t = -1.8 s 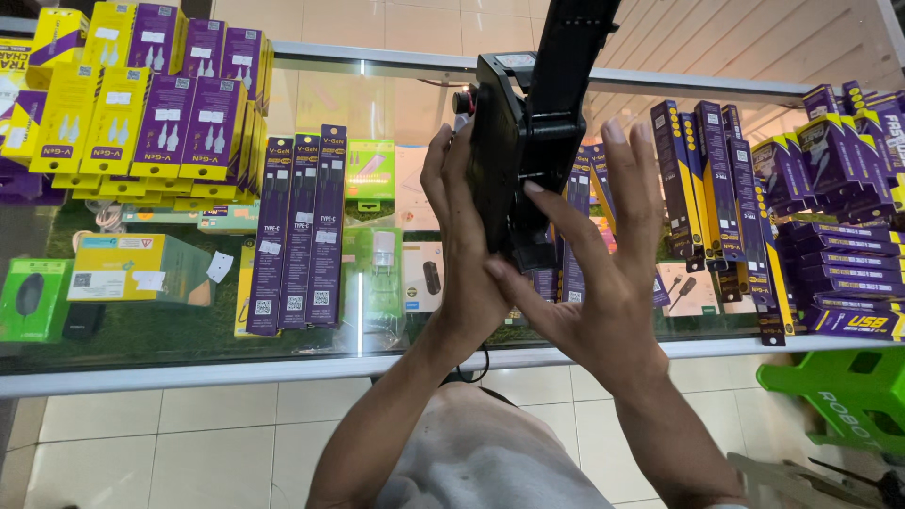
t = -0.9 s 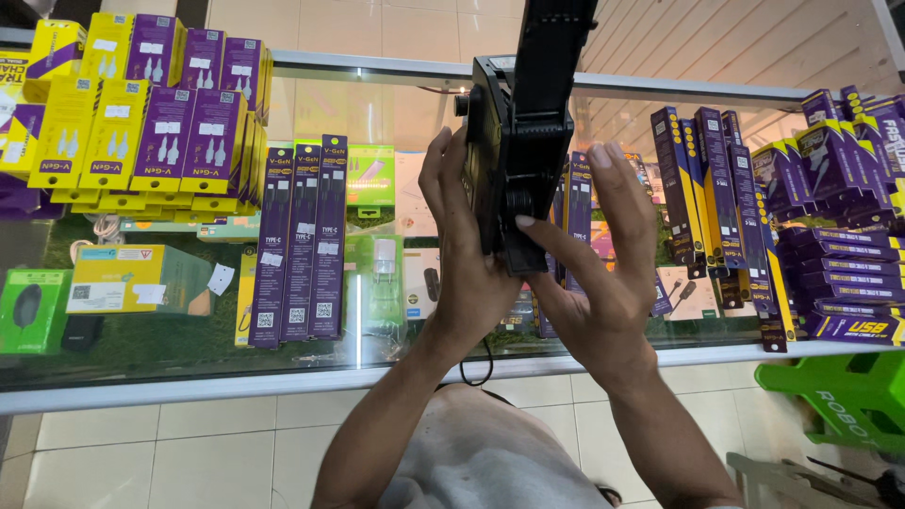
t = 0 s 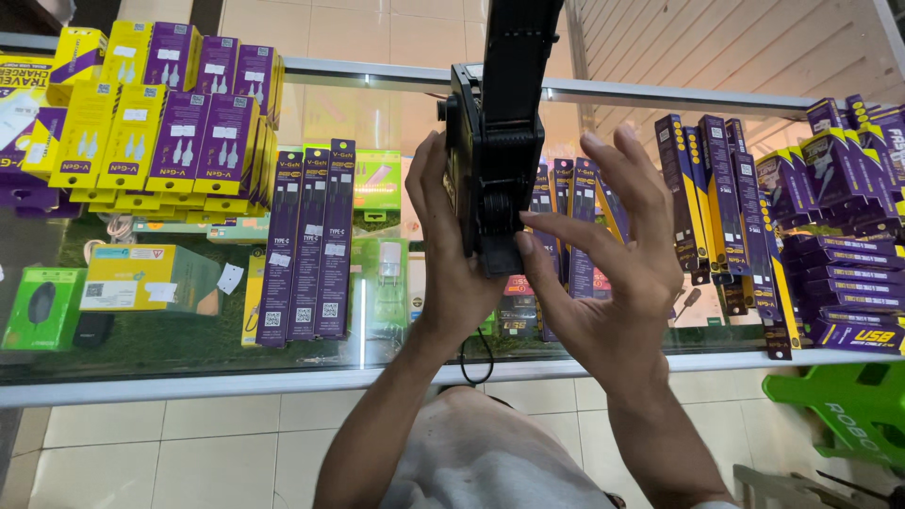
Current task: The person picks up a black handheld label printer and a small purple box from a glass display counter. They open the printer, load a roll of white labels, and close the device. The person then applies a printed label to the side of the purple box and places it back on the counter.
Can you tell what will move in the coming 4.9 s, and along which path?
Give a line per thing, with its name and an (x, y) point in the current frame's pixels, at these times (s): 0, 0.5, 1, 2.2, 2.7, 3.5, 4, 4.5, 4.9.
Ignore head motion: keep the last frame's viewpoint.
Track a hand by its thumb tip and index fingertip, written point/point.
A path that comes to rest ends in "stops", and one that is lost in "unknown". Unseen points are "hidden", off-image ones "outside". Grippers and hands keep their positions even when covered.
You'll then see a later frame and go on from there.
black handheld label gun: (499, 153) (502, 165) (492, 193) (526, 201) (531, 207) (536, 243) (541, 252) stops
white label strip: hidden hidden hidden hidden (490, 208) (505, 255) (524, 298) (529, 317) (529, 326)
left hand: (520, 217)/(442, 142) (529, 240)/(467, 146) (523, 298)/(531, 263) (560, 262)/(510, 201) (497, 262)/(464, 187) (487, 261)/(499, 244) (512, 330)/(516, 319) (519, 379)/(522, 372) (531, 382)/(533, 373)
right hand: (529, 225)/(525, 219) (545, 238)/(551, 224) (600, 203)/(601, 188) (566, 199)/(567, 186) (561, 203)/(572, 198) (563, 225)/(531, 194) (571, 227)/(540, 210) (572, 231)/(546, 206) (571, 231)/(526, 217)

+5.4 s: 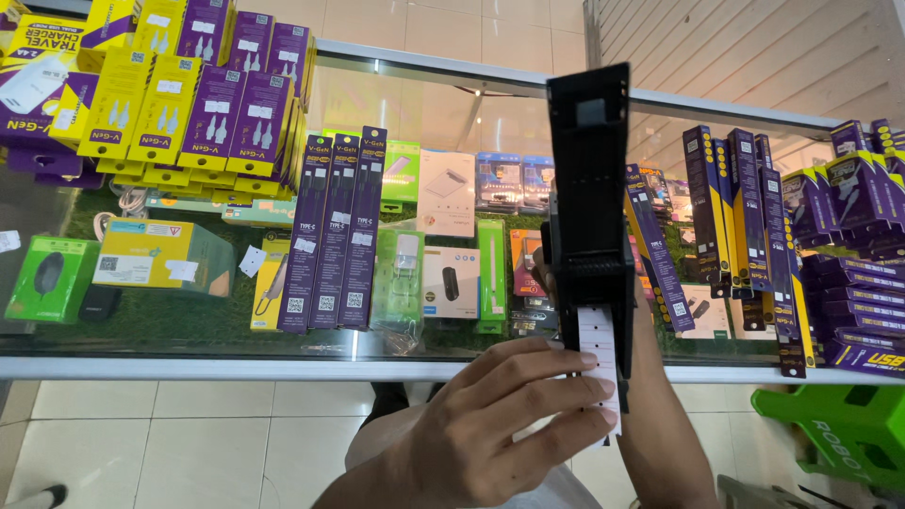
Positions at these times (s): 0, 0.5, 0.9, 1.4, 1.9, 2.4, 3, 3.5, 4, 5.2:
black handheld label gun: (594, 276) (572, 290) (561, 265) (561, 260) (549, 256) (549, 265) (551, 273) stops
white label strip: (598, 361) (568, 354) (563, 309) (564, 303) (546, 283) (545, 298) hidden hidden hidden hidden
left hand: (605, 423)/(606, 419) (566, 389)/(571, 385) (550, 322)/(555, 323) (543, 329)/(562, 316) (529, 297)/(542, 288) (530, 316)/(544, 303) (516, 289)/(531, 295) (514, 309)/(531, 301) (502, 294)/(519, 293) (486, 294)/(513, 282)
right hand: (604, 236)/(546, 237) (604, 256)/(543, 234) (591, 252)/(546, 212) (581, 249)/(546, 215) (568, 239)/(561, 219) (574, 240)/(563, 209) (580, 244)/(559, 211) (583, 241)/(561, 207) (571, 238)/(548, 212) (571, 240)/(551, 209)

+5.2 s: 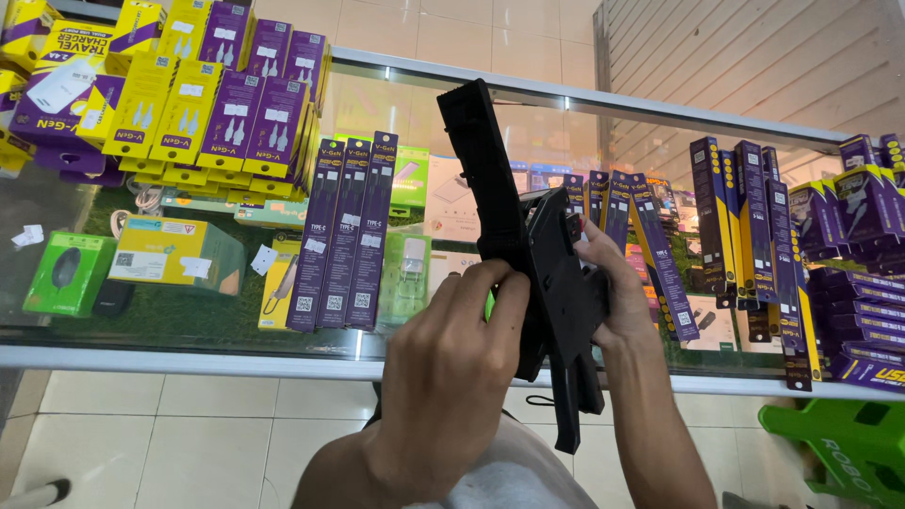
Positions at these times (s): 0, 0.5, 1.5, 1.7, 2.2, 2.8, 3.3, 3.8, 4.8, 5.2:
black handheld label gun: (552, 280) (548, 279) (515, 267) (507, 266) (512, 271) (523, 270) (520, 279) (493, 280) (507, 254) (513, 261)
white label strip: hidden hidden hidden hidden hidden hidden hidden (520, 293) (528, 270) (534, 274)
left hand: (491, 295)/(517, 284) (503, 303)/(522, 283) (468, 260)/(476, 249) (457, 260)/(463, 246) (467, 261)/(475, 254) (488, 258)/(494, 249) (526, 337)/(475, 201) (533, 333)/(451, 219) (541, 287)/(445, 234) (537, 300)/(454, 231)
right hand: (575, 247)/(556, 216) (576, 249)/(553, 224) (555, 245)/(560, 241) (548, 250)/(550, 241) (549, 255)/(550, 245) (545, 257)/(538, 238) (534, 261)/(521, 274) (630, 188)/(588, 185) (544, 277)/(532, 271) (539, 298)/(528, 281)

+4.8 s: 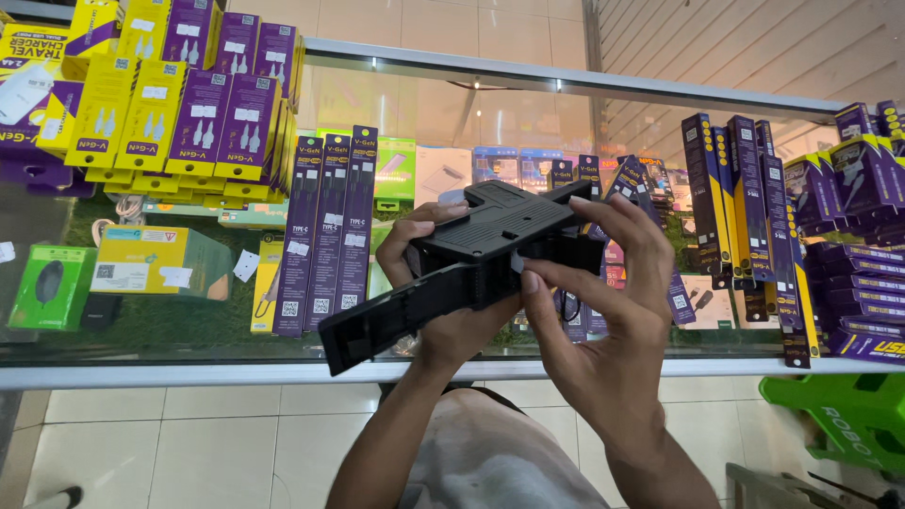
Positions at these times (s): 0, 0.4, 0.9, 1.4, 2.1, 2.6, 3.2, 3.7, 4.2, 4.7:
white label strip: (518, 263) (524, 266) (532, 270) (541, 275) (539, 267) (541, 260) (549, 268) (548, 264) stops
left hand: (532, 279)/(429, 230) (528, 295)/(438, 226) (545, 296)/(447, 243) (552, 300)/(440, 232) (553, 286)/(443, 229) (557, 281)/(453, 222) (556, 291)/(474, 208) (552, 286)/(473, 208) (553, 287)/(473, 207) (545, 289)/(469, 208)
right hand: (535, 270)/(522, 264) (530, 292)/(518, 275) (546, 276)/(542, 276) (568, 270)/(567, 271) (554, 264)/(554, 269) (560, 258)/(558, 251) (563, 274)/(556, 261) (555, 263)/(565, 260) (566, 266)/(564, 259) (555, 269)/(568, 257)

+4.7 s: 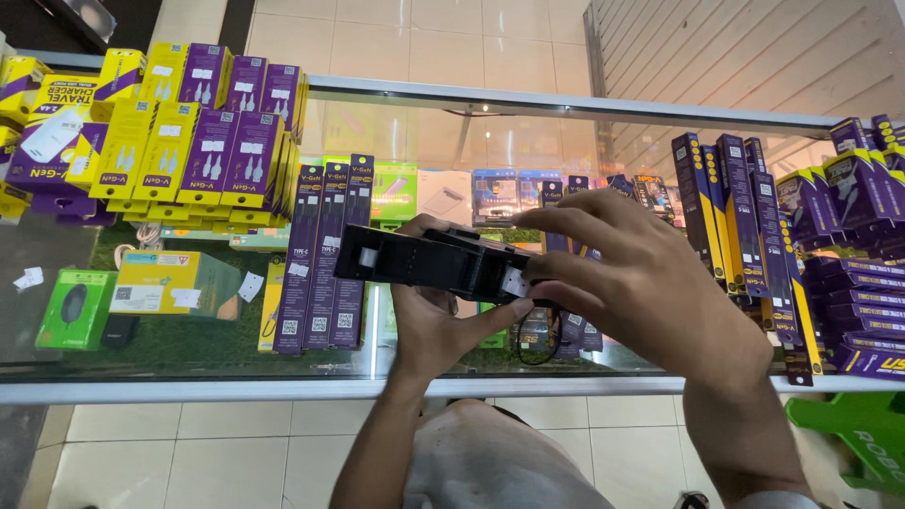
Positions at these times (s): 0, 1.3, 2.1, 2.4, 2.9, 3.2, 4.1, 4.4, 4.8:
black handheld label gun: (470, 266) (466, 284) (473, 267) (481, 277) (475, 283) (458, 297) (469, 303) (472, 300) (477, 296)
white label strip: (515, 281) (521, 295) (487, 258) (482, 246) (476, 254) (465, 265) (475, 287) (475, 285) (475, 271)
left hand: (520, 306)/(448, 231) (519, 336)/(440, 240) (470, 287)/(422, 207) (448, 249)/(432, 202) (453, 250)/(427, 191) (505, 323)/(450, 245) (475, 337)/(464, 320) (475, 337)/(465, 321) (466, 313)/(452, 289)
right hand: (527, 286)/(538, 275) (547, 313)/(534, 302) (495, 264)/(490, 247) (489, 247)/(489, 226) (481, 244)/(477, 227) (471, 255)/(469, 239) (481, 271)/(481, 265) (474, 267)/(473, 260) (474, 266)/(472, 258)

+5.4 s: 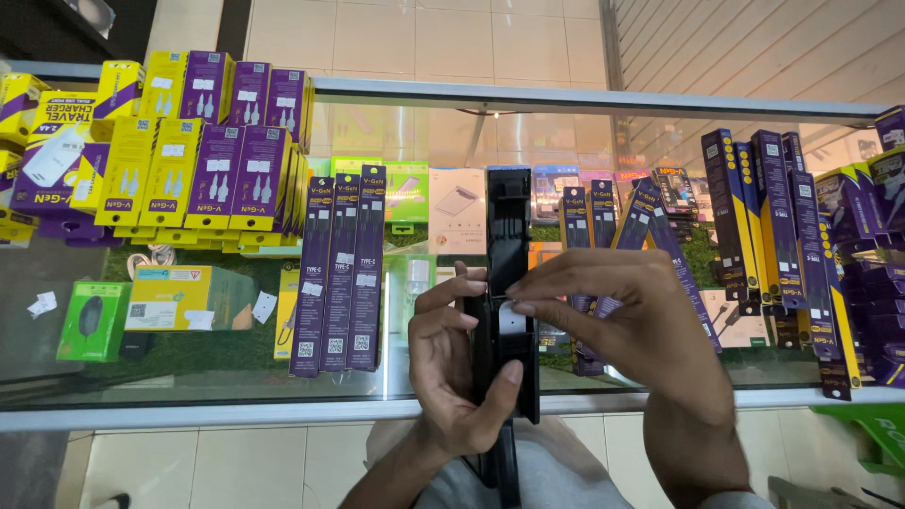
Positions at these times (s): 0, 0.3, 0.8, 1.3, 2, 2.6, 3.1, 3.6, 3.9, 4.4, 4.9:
black handheld label gun: (506, 336) (507, 340) (506, 325) (509, 320) (512, 315) (515, 308) stops
white label strip: (512, 318) (510, 326) (504, 285) (511, 278) (513, 279) (520, 285) (519, 281) (514, 271) (512, 260) (511, 259) hidden
left hand: (509, 359)/(472, 321) (520, 357)/(476, 263) (516, 316)/(486, 245) (517, 305)/(494, 239) (523, 306)/(496, 236) (517, 317)/(494, 236) (496, 266)/(503, 228) (498, 248)/(505, 232) (499, 241)/(503, 225) (497, 244)/(504, 228) (506, 250)/(509, 233)
right hand: (518, 309)/(510, 305) (524, 325)/(510, 317) (512, 282)/(501, 273) (520, 278)/(514, 264) (525, 281)/(521, 262) (535, 285)/(523, 279) (527, 287)/(533, 277) (526, 269)/(529, 259) (524, 260)/(524, 249) (518, 266)/(525, 263) (513, 264)/(538, 241)

